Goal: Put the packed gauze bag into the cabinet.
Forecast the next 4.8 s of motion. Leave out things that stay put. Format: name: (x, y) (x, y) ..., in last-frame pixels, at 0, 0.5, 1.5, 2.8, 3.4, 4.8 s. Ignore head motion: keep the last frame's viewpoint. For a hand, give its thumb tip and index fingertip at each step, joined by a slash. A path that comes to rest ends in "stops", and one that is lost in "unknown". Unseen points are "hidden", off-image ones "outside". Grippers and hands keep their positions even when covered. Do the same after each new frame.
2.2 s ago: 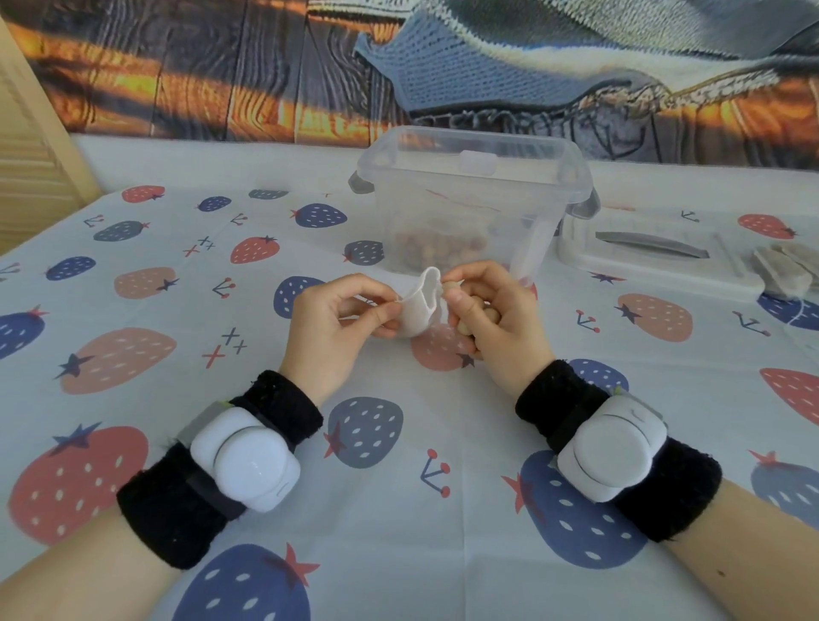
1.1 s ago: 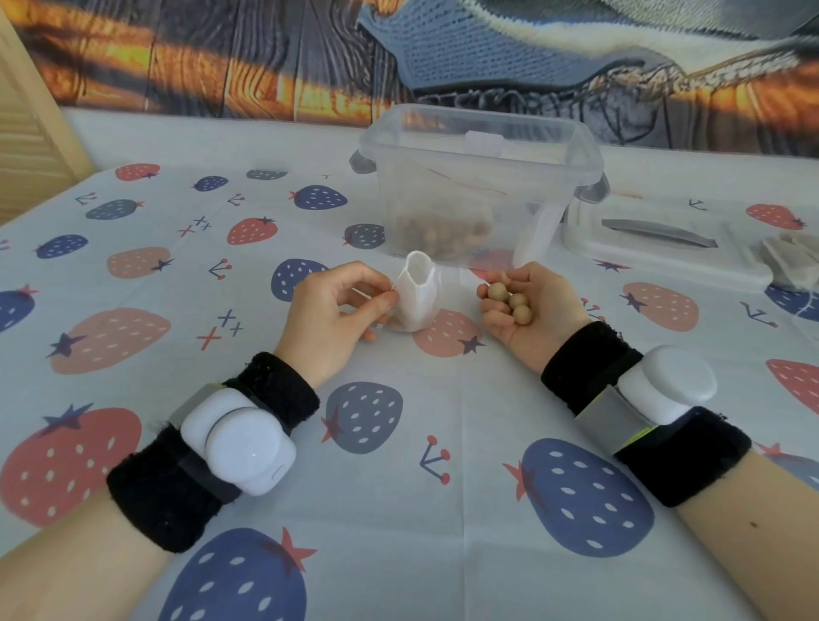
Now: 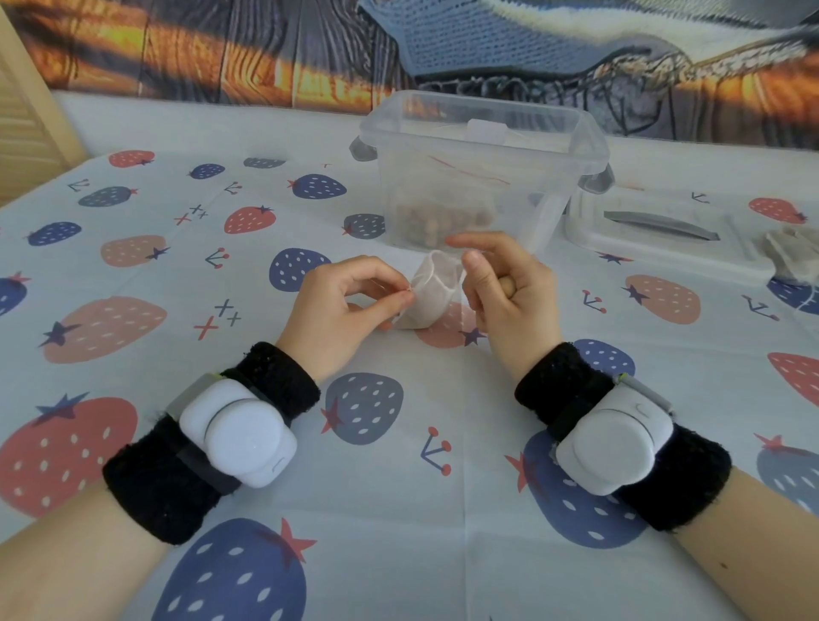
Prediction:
handful of wooden beads: (504, 286) (510, 311) (490, 284) (458, 260) (534, 294) hidden
right hand: (467, 245)/(449, 246) (473, 293)/(472, 279) (445, 257)/(438, 245) (446, 257)/(436, 238) (508, 287)/(501, 259) (483, 281)/(470, 255)

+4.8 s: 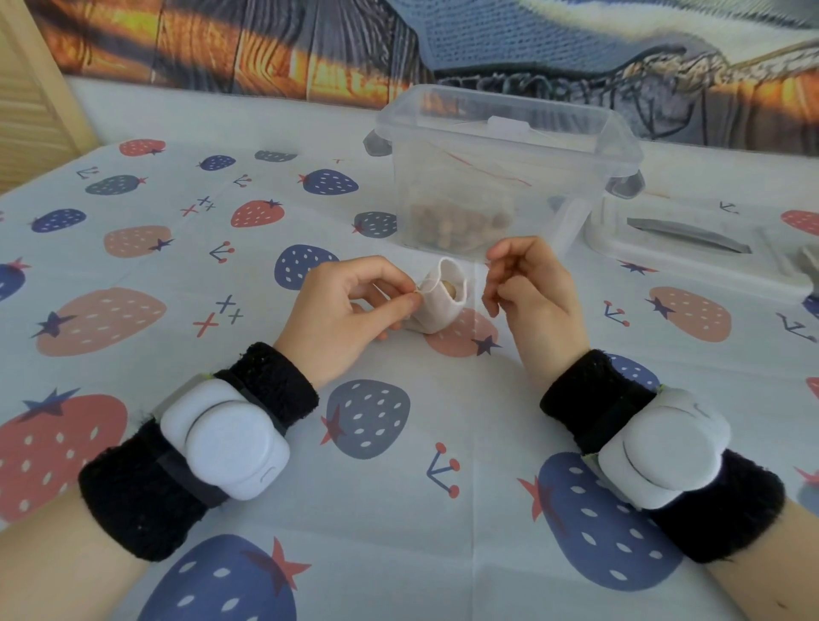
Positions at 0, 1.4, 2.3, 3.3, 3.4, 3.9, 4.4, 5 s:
left hand: (417, 297)/(416, 301) (413, 291)/(413, 294) (418, 295)/(425, 277) (423, 302)/(431, 320) (429, 305)/(430, 317) (418, 296)/(425, 310) (426, 302)/(444, 305) (416, 294)/(425, 318)
right hand: (500, 288)/(488, 259) (473, 303)/(439, 264) (468, 279)/(470, 279) (474, 264)/(482, 285) (472, 265)/(475, 285) (452, 283)/(462, 293) (460, 278)/(467, 291) (450, 287)/(459, 300)

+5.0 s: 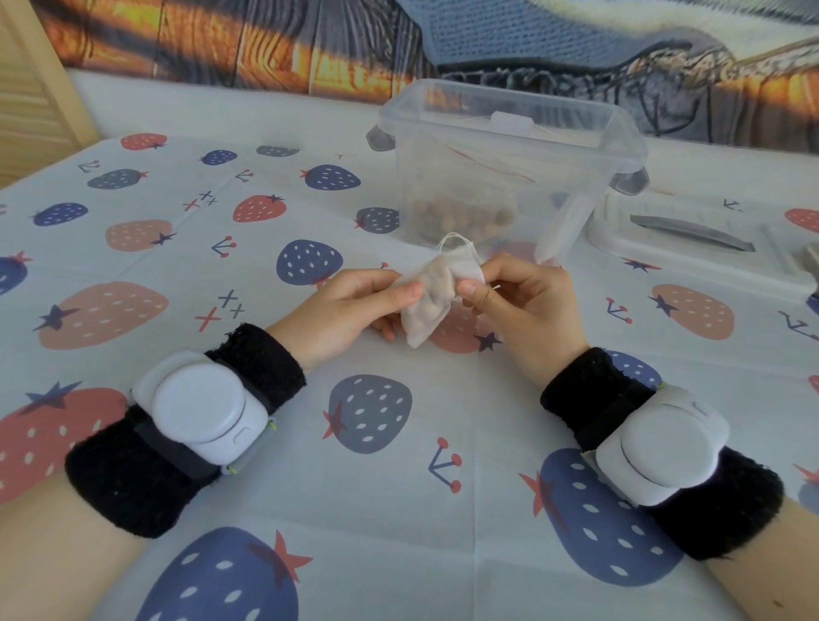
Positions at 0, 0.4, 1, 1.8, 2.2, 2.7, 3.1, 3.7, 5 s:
white gauze drawstring bag: (435, 289) (434, 288) (412, 272) (422, 266) (422, 267) (419, 261) (418, 261) (419, 257) (390, 214)
handful of wooden beads: hidden hidden hidden hidden hidden hidden hidden (448, 227) (462, 172)
clear plastic storage box: (507, 169) (507, 169) (500, 164) (505, 148) (505, 156) (508, 157) (508, 158) (510, 159) (492, 148)
clear zip bag of wooden beads: (465, 210) (465, 210) (465, 210) (451, 201) (448, 203) (461, 185) (464, 192) (466, 189) (451, 195)
left hand: (418, 289)/(427, 313) (425, 312)/(434, 291) (408, 303)/(408, 258) (417, 301)/(412, 222) (419, 303)/(413, 227) (412, 297)/(407, 229) (409, 299)/(403, 237) (411, 296)/(405, 242) (400, 253)/(378, 208)
right hand: (452, 283)/(462, 295) (455, 282)/(462, 284) (559, 136)/(501, 132) (483, 216)/(459, 212) (444, 237)/(430, 241) (457, 236)/(438, 200) (451, 234)/(446, 234) (438, 234)/(438, 240) (432, 188)/(468, 193)

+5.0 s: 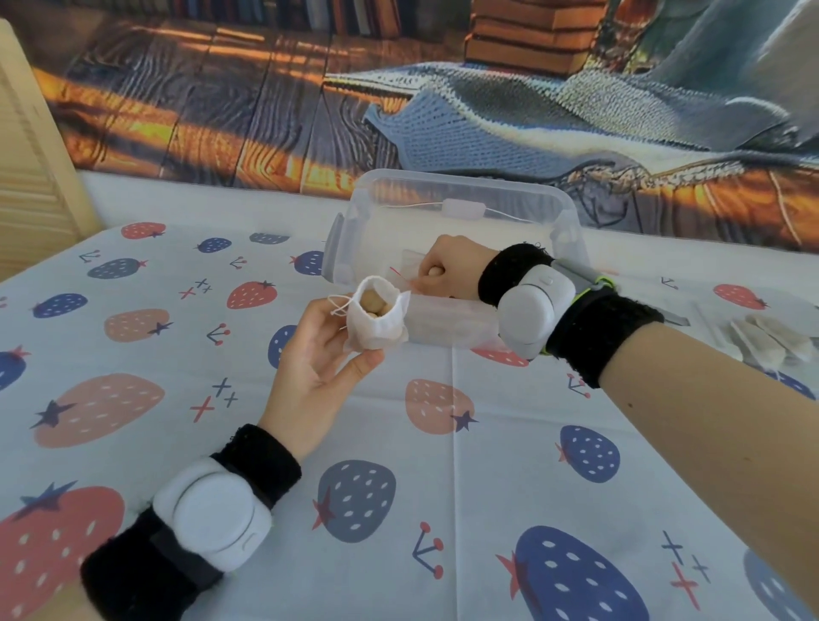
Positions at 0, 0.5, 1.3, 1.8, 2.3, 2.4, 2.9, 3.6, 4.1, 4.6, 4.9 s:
white gauze drawstring bag: (375, 318) (372, 318) (386, 349) (404, 361) (411, 378) (413, 373) (412, 374) (411, 376) (406, 372) (405, 371) (401, 368)
handful of wooden beads: (435, 271) (489, 182) (488, 373) (487, 359) (483, 371) (489, 369) (484, 377) (481, 385) (472, 384) (484, 377) (503, 377)
clear plastic storage box: (458, 256) (457, 274) stops
clear zip bag of wooden beads: (426, 294) (434, 310) stops
left hand: (384, 352)/(364, 311) (384, 350)/(362, 306) (384, 377)/(384, 340) (394, 393)/(392, 342) (404, 406)/(405, 350) (402, 402)/(404, 350) (401, 403)/(408, 352) (403, 408)/(409, 360) (396, 397)/(392, 350) (398, 398)/(394, 361) (396, 395)/(393, 357)
right hand: (410, 283)/(441, 290) (460, 167)/(464, 206) (485, 352)/(467, 362) (488, 327)/(478, 355) (441, 357)/(441, 353) (454, 348)/(449, 346) (489, 329)/(481, 370) (439, 361)/(435, 327) (430, 369)/(429, 370) (444, 359)/(450, 370) (469, 338)/(473, 367)

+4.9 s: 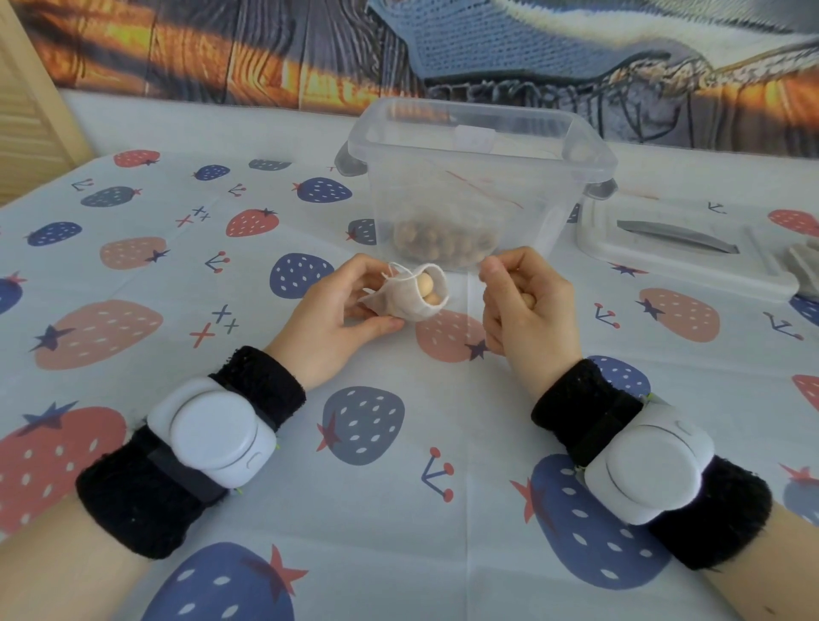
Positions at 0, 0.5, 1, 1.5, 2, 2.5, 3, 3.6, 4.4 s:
white gauze drawstring bag: (409, 293) (414, 289) (414, 282) (423, 305) (422, 299) (411, 303) stops
handful of wooden beads: (523, 300) (504, 314) (515, 311) (499, 291) (466, 293) (482, 309) (489, 322) (483, 327) (481, 329)
right hand: (486, 258)/(490, 289) (488, 295)/(501, 301) (517, 280)/(508, 292) (462, 273)/(454, 260) (462, 279)/(433, 269) (439, 306)/(463, 315) (456, 309)/(481, 328) (453, 287)/(484, 326) (444, 296)/(462, 350)

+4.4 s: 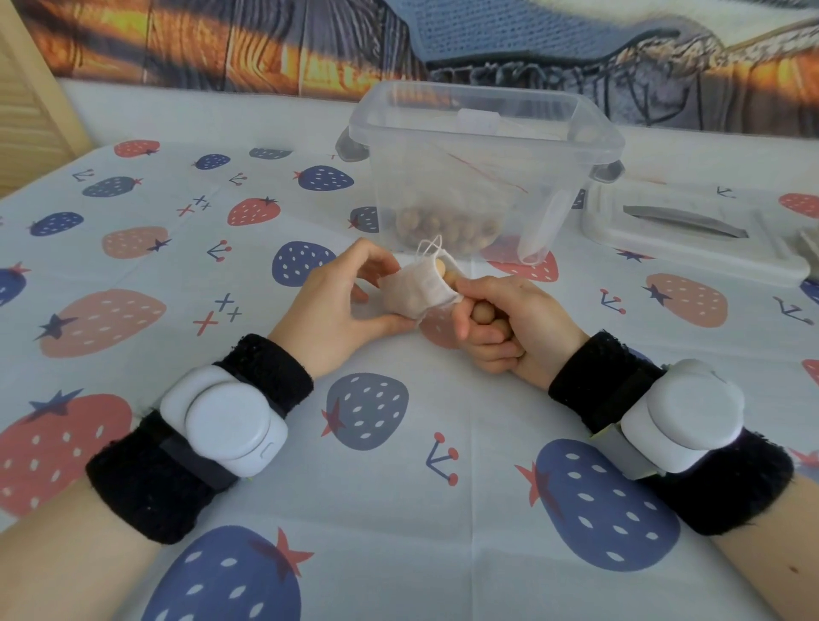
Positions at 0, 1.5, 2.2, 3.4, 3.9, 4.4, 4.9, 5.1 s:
white gauze drawstring bag: (418, 288) (416, 296) (408, 304) (404, 314) (401, 300) (405, 300) stops
left hand: (418, 321)/(401, 271) (429, 312)/(440, 280) (436, 302)/(434, 297) (427, 293)/(419, 318) (435, 303)/(439, 302) (432, 285)/(438, 277) (416, 282)/(418, 280) (423, 284)/(418, 291)
right hand: (448, 281)/(467, 336) (449, 281)/(453, 310) (476, 255)/(482, 289) (479, 254)/(486, 287) (487, 247)/(490, 281) (505, 240)/(502, 271) (439, 289)/(448, 283) (438, 288)/(447, 279)

